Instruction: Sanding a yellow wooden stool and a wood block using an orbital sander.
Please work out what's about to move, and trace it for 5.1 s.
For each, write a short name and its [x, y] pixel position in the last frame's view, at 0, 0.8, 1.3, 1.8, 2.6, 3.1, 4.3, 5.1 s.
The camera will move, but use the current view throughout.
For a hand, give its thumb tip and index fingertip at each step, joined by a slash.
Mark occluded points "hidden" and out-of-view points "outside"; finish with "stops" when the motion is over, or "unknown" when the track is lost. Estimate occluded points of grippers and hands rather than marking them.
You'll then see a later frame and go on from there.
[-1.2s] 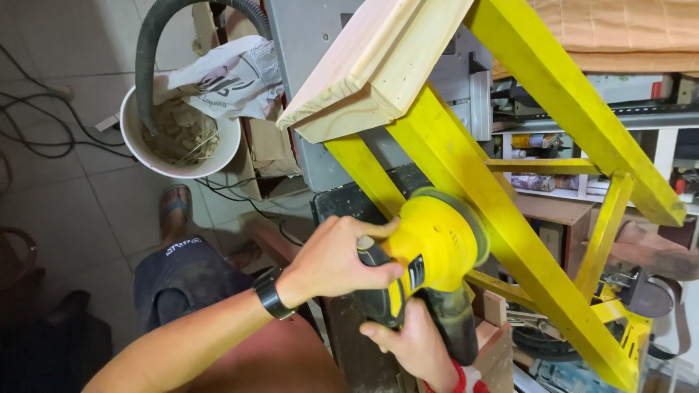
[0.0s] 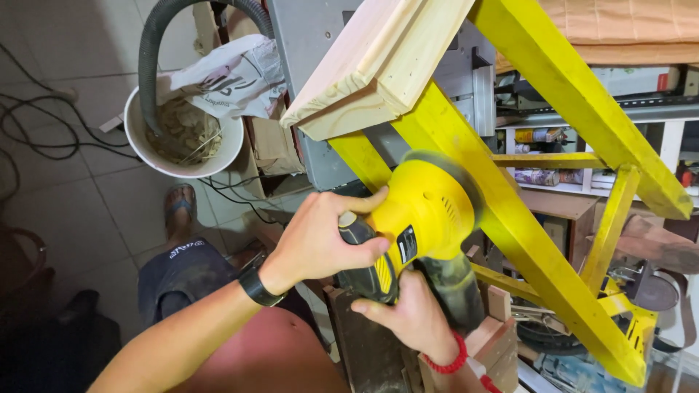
yellow and black orbital sander: [413, 231] [440, 247] [425, 232] [413, 223] [414, 224] [451, 263] [424, 217] [445, 234]
left hand: [382, 246]/[391, 194] [408, 268]/[408, 213] [396, 253]/[395, 200] [388, 243]/[387, 196] [386, 243]/[389, 195] [427, 282]/[426, 230] [400, 232]/[399, 180] [417, 249]/[418, 193]
right hand: [355, 304]/[373, 291] [393, 317]/[412, 309] [378, 306]/[400, 290] [366, 299]/[391, 289] [364, 298]/[390, 284] [394, 326]/[411, 316] [363, 294]/[383, 274] [380, 308]/[400, 294]

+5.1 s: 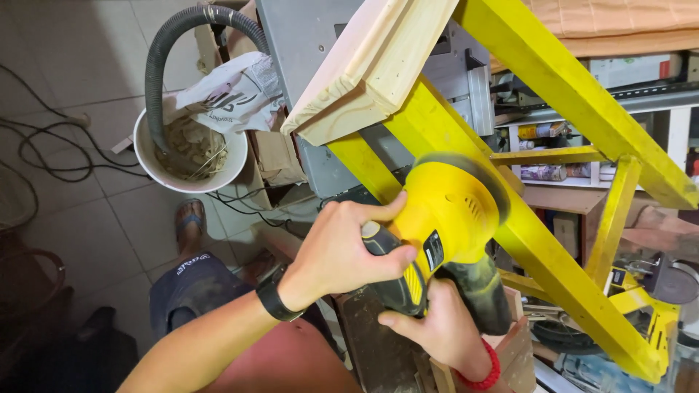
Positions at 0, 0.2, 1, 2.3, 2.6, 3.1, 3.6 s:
yellow and black orbital sander: [437, 236] [419, 213] [401, 199] [393, 200] [435, 241] [435, 248] [407, 220]
left hand: [405, 251]/[407, 197] [385, 231]/[388, 179] [364, 215]/[369, 165] [356, 210]/[365, 167] [404, 253]/[410, 211] [406, 256]/[410, 214] [374, 227]/[381, 188]
right hand: [378, 312]/[399, 297] [360, 297]/[387, 287] [348, 283]/[374, 265] [340, 279]/[367, 262] [376, 314]/[399, 300] [372, 311]/[398, 307] [352, 290]/[381, 279]

